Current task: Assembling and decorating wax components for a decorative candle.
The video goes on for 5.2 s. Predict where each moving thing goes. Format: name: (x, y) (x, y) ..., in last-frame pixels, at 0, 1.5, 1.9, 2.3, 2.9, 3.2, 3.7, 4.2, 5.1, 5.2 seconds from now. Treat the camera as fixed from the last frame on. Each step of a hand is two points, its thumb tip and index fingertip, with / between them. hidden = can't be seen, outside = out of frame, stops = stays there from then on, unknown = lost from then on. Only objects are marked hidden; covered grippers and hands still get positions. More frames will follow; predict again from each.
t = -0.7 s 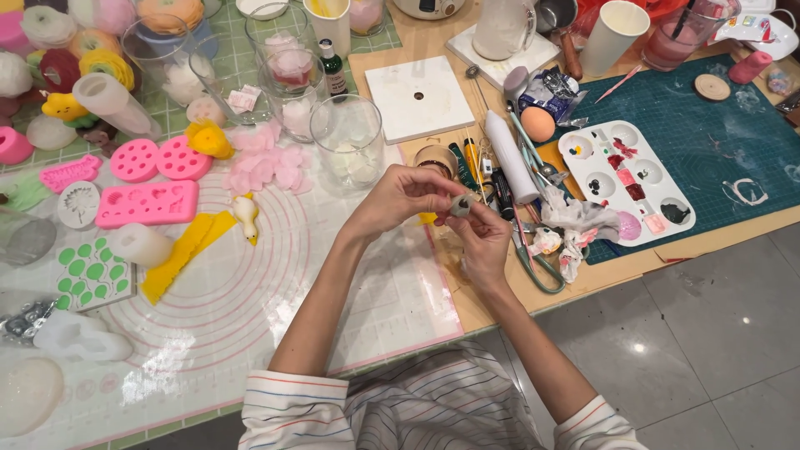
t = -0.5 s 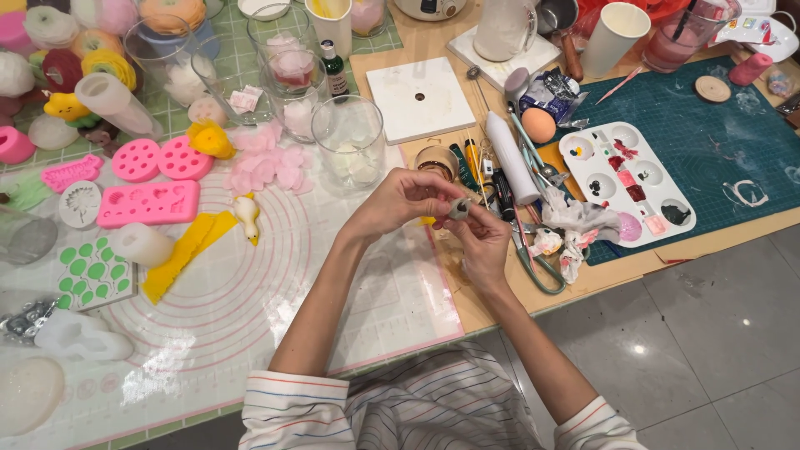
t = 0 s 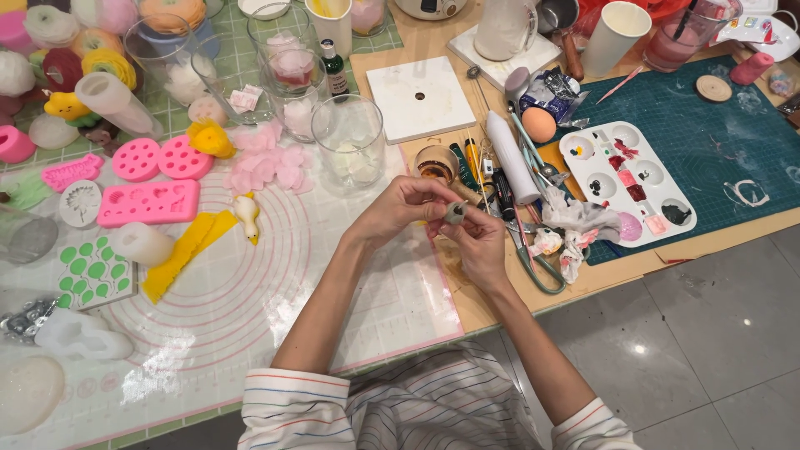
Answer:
small grey-green wax flower core with wick: (455, 214) (442, 217) (442, 219) (457, 197) (449, 197) (453, 202) (454, 207) (455, 209) (456, 196) (458, 195)
left hand: (445, 210)/(458, 203) (430, 214)/(447, 208) (435, 213)/(447, 212) (456, 214)/(462, 188) (442, 193)/(447, 182) (447, 203)/(453, 189) (445, 205)/(454, 191) (448, 211)/(459, 193) (445, 201)/(453, 177) (445, 199)/(450, 177)
right hand: (442, 224)/(438, 210) (434, 228)/(431, 216) (438, 226)/(437, 214) (455, 211)/(462, 197) (463, 203)/(454, 186) (464, 204)/(447, 199) (467, 203)/(448, 206) (469, 203)/(451, 197) (468, 203)/(457, 184) (469, 203)/(464, 178)

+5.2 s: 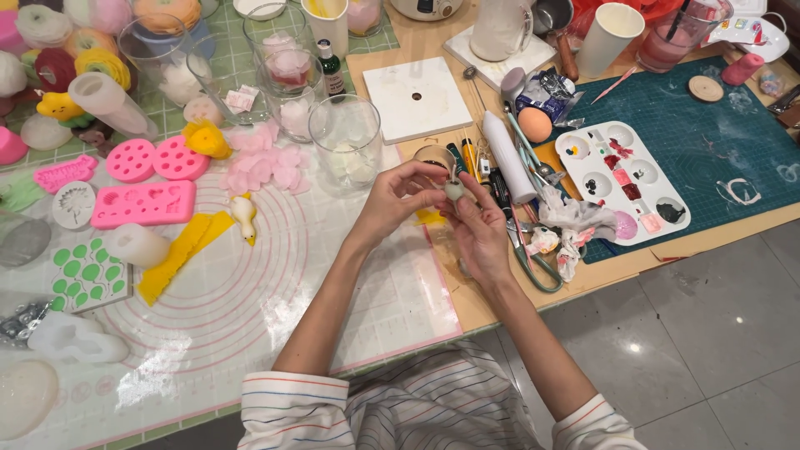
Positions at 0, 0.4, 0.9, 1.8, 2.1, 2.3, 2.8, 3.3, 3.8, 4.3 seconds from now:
small grey-green wax flower core with wick: (454, 193) (451, 200) (449, 206) (460, 200) (461, 201) (459, 201) (463, 200) (472, 192) (485, 191) (488, 193)
small white wax petal: hidden hidden hidden hidden hidden hidden hidden (399, 107) (435, 142) hidden
left hand: (442, 197)/(446, 175) (440, 202)/(447, 187) (439, 205)/(454, 189) (355, 163)/(350, 154) (354, 159)/(353, 145) (351, 147)/(353, 136) (349, 153)/(350, 136) (400, 113)/(399, 112) (436, 152)/(442, 142) (429, 160)/(435, 160)
right hand: (465, 201)/(460, 176) (470, 202)/(450, 182) (460, 207)/(440, 197) (472, 202)/(458, 183) (472, 202)/(458, 184) (473, 202)/(458, 187) (477, 200)/(462, 186) (485, 198)/(474, 181) (495, 196)/(492, 176) (500, 196)/(493, 182)

